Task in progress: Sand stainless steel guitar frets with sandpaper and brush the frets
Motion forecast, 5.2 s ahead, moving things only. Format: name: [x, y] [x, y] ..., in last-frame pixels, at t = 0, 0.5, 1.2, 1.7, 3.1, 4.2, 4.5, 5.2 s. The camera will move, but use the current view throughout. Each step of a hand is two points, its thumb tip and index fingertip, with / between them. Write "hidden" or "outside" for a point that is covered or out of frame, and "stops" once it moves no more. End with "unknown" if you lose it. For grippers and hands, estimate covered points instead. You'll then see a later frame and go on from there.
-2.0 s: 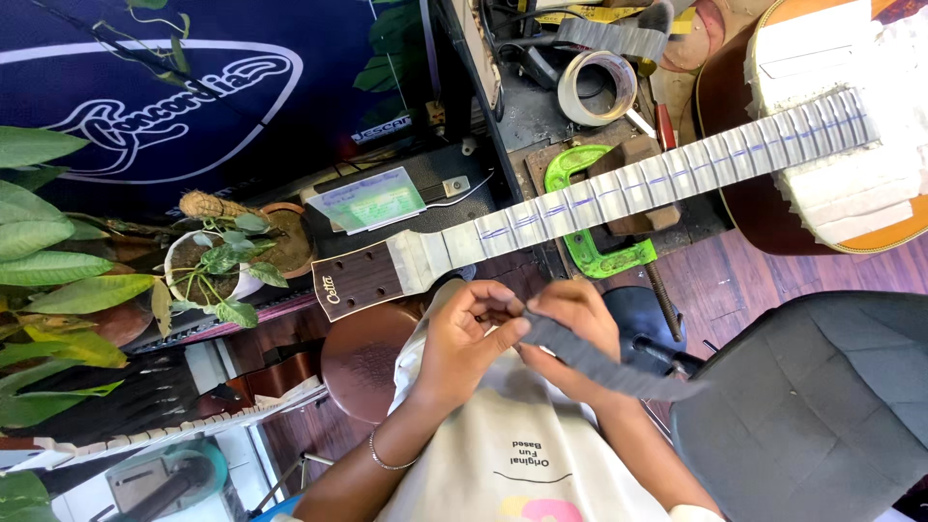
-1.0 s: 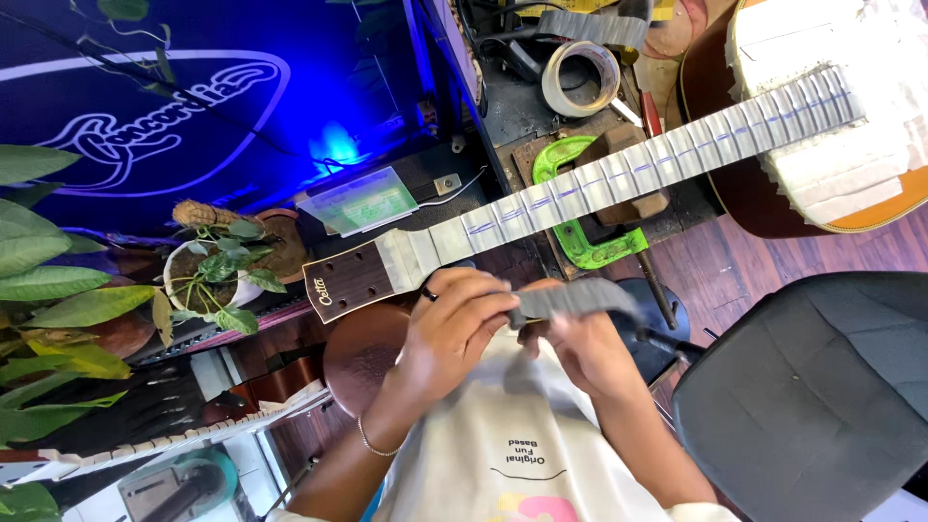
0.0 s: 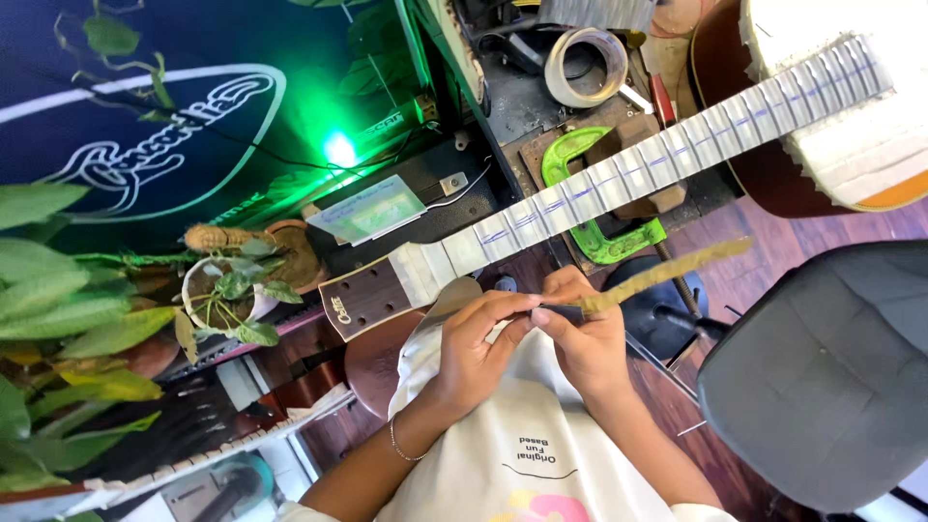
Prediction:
gray sandpaper strip with yellow backing: [645, 278] [514, 345] [479, 326] [470, 329] [442, 296] [445, 295] [438, 284] [445, 301]
left hand: [533, 317]/[536, 296] [481, 266]/[454, 188] [466, 248]/[466, 202] [466, 244]/[465, 203] [465, 247]/[477, 228] [461, 245]/[470, 217] [453, 241]/[470, 225] [465, 253]/[466, 214]
right hand: [532, 311]/[537, 301] [496, 259]/[499, 253] [481, 249]/[489, 249] [480, 259]/[488, 259] [476, 253]/[491, 257] [459, 248]/[482, 247] [472, 242]/[483, 246] [459, 272]/[486, 265]

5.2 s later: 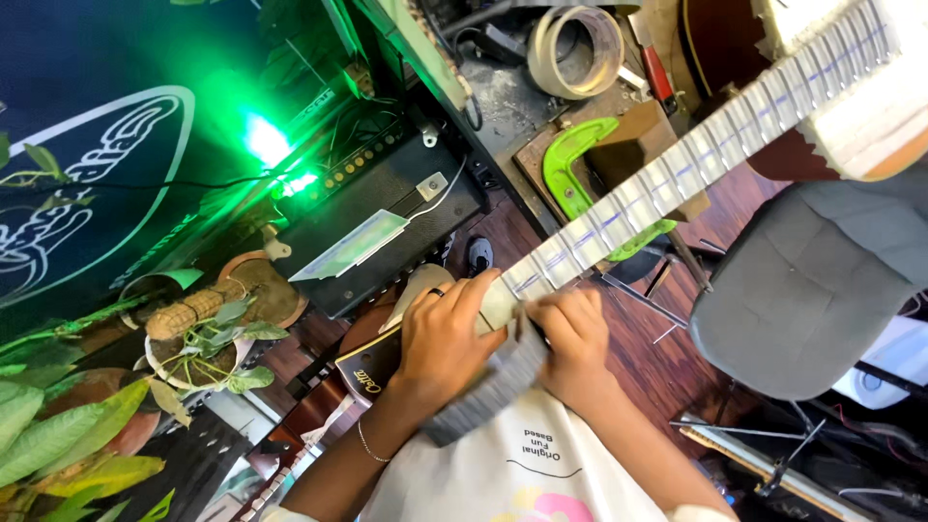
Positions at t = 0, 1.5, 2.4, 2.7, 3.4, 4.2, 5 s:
gray sandpaper strip with yellow backing: [502, 380] [514, 385] [516, 390] [484, 363] [480, 369] [489, 376] [486, 378]
right hand: [514, 351]/[528, 322] [514, 323]/[529, 319] [521, 333]/[531, 323] [517, 355]/[517, 302] [515, 348]/[520, 313] [519, 325]/[525, 321] [521, 374]/[522, 318]

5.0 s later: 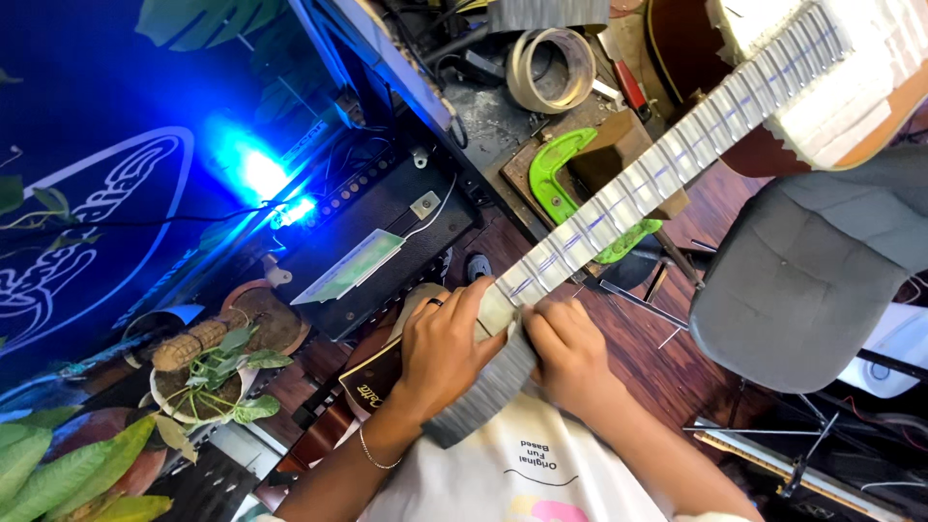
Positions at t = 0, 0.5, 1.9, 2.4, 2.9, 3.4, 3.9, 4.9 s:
gray sandpaper strip with yellow backing: [493, 386] [491, 387] [490, 383] [497, 376] [482, 366] [459, 337] [459, 335] [484, 368]
left hand: [511, 319]/[490, 279] [514, 315]/[491, 280] [504, 314]/[490, 278] [514, 327]/[491, 276] [484, 299]/[500, 283] [495, 318]/[482, 293] [497, 312]/[484, 289] [489, 327]/[488, 277]
right hand: [526, 379]/[524, 325] [520, 344]/[526, 325] [516, 343]/[521, 324] [527, 325]/[529, 315] [525, 321]/[520, 312] [491, 301]/[499, 293] [501, 302]/[497, 291] [489, 327]/[506, 301]

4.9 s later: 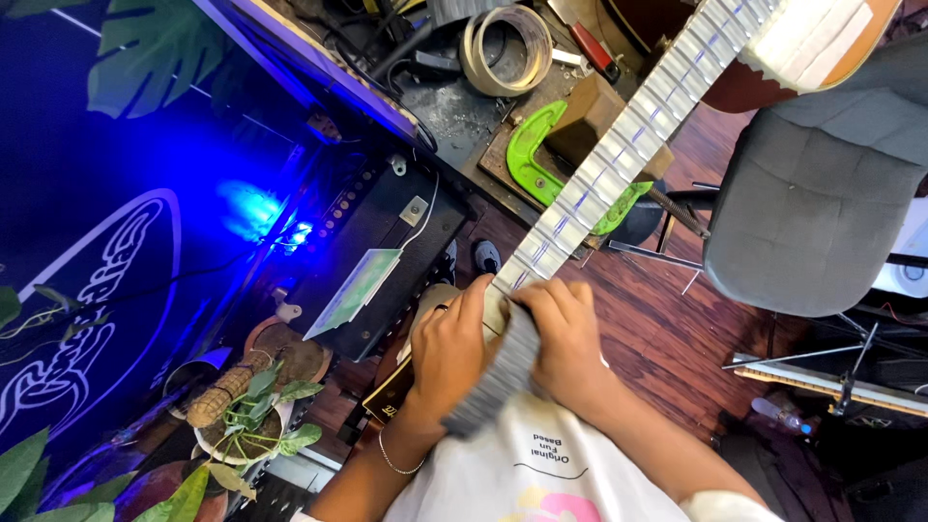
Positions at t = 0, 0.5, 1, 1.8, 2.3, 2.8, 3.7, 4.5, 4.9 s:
gray sandpaper strip with yellow backing: [503, 371] [520, 385] [478, 361] [469, 353] [468, 343] [483, 363] [521, 384] [470, 354] [457, 336]
left hand: [502, 325]/[489, 278] [508, 322]/[488, 280] [503, 308]/[485, 279] [497, 310]/[483, 278] [495, 308]/[476, 283] [506, 314]/[478, 281] [506, 320]/[481, 285] [495, 308]/[475, 284] [486, 307]/[472, 291]
right hand: [500, 329]/[512, 300] [517, 324]/[523, 306] [514, 317]/[500, 290] [509, 304]/[493, 289] [480, 298]/[487, 288] [517, 319]/[504, 304] [518, 315]/[522, 311] [484, 309]/[497, 295] [482, 296]/[483, 284]

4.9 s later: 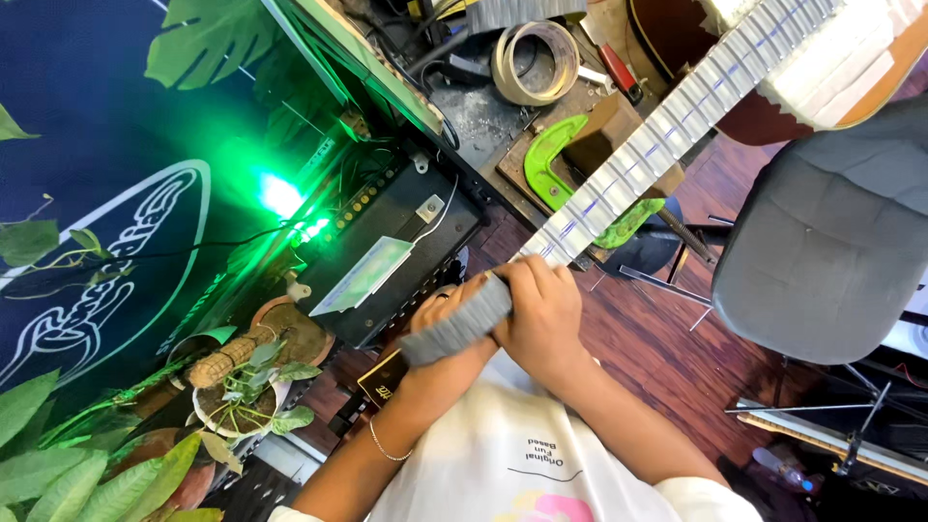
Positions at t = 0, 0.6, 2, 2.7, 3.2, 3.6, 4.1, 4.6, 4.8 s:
gray sandpaper strip with yellow backing: [464, 323] [522, 380] [575, 376] [745, 254] [617, 27] [521, 66] [578, 474] hidden hidden
left hand: [496, 298]/[484, 282] [514, 316]/[489, 277] [524, 312]/[494, 272] [639, 258]/[618, 224] [560, 64]/[539, 46] [521, 67]/[469, 50] [725, 270]/[703, 228] [705, 184]/[701, 146] [688, 168]/[705, 164]
right hand: [493, 288]/[495, 275] [523, 336]/[536, 312] [576, 320]/[576, 322] [683, 285]/[682, 291] [709, 256]/[694, 246] [706, 253]/[697, 235] [839, 329]/[754, 268] [785, 389]/[763, 310] [798, 327]/[758, 314]

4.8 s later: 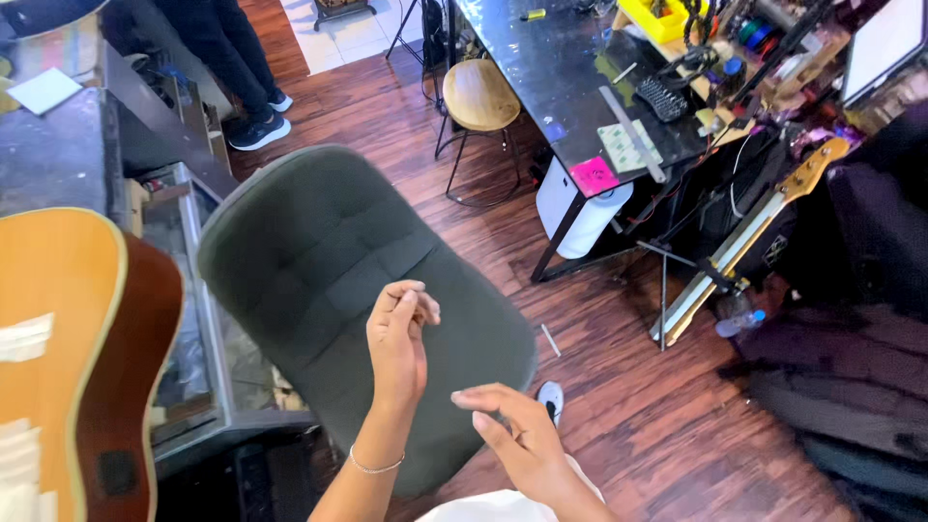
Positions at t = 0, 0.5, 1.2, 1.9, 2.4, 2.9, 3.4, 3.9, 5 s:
left hand: [412, 296]/[423, 292] [398, 334]/[405, 318] [443, 346]/[439, 324] [506, 245]/[482, 210] [555, 246]/[538, 204] [520, 272]/[487, 237] [555, 266]/[521, 229] [536, 261]/[507, 231] [534, 260]/[511, 239]
right hand: [478, 414]/[458, 404] [490, 368]/[477, 370] [487, 346]/[479, 318] [614, 233]/[599, 190] [596, 242]/[588, 190] [608, 245]/[608, 199] [617, 254]/[611, 222] [588, 243]/[578, 214] [557, 251]/[545, 234]

